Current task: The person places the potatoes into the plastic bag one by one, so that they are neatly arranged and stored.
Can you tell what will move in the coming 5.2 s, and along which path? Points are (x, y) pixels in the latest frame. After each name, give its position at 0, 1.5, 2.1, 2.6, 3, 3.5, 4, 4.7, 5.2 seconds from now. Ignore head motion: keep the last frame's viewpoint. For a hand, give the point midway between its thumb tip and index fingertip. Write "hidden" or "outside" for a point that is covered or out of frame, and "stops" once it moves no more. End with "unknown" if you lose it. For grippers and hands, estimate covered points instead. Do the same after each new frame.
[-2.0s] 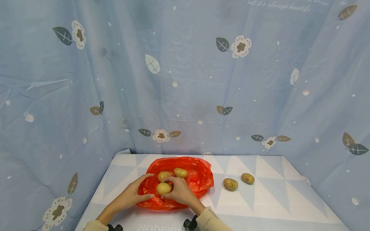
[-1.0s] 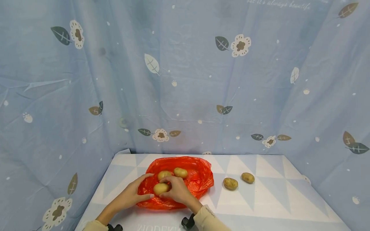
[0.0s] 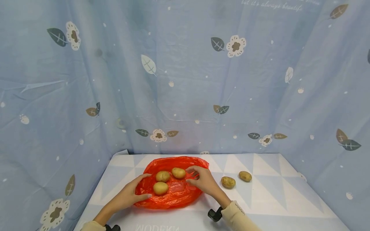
potato with dark spots: (228, 182) (228, 182) (228, 180) (228, 180) (229, 180) (226, 178) (222, 177) (216, 175) (214, 174)
right hand: (185, 176) (224, 178) (225, 181) (224, 181) (225, 181) (223, 179) (219, 178) (213, 177) (210, 175)

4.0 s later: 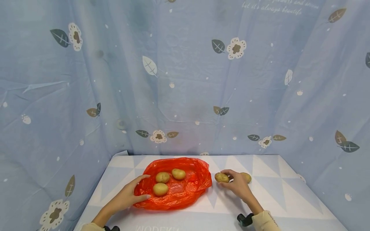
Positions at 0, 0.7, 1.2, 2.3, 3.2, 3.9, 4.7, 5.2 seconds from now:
potato with dark spots: (222, 178) (216, 177) (214, 175) (196, 179) (181, 182) (177, 185) stops
right hand: (219, 179) (213, 179) (210, 176) (191, 181) (176, 184) (172, 186) (180, 181) (197, 175)

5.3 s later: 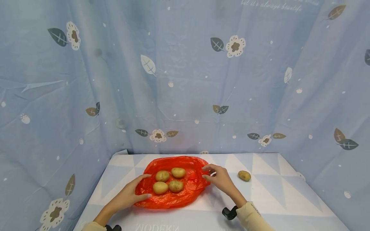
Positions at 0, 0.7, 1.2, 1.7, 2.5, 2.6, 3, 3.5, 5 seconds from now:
brownish oval potato: (244, 176) (244, 176) (244, 176) (245, 175) (244, 175) (244, 175) (244, 176) (242, 174) (228, 172)
right hand: (201, 174) (229, 173) (237, 173) (241, 174) (242, 176) (241, 176) (241, 176) (240, 175) (224, 172)

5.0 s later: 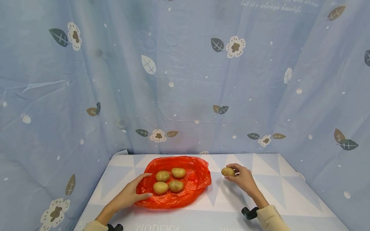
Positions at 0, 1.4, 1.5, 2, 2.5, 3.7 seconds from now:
brownish oval potato: (228, 172) (211, 172) (209, 173) (202, 174) (196, 177) (190, 181)
right hand: (224, 172) (207, 174) (206, 174) (198, 175) (192, 178) (186, 181)

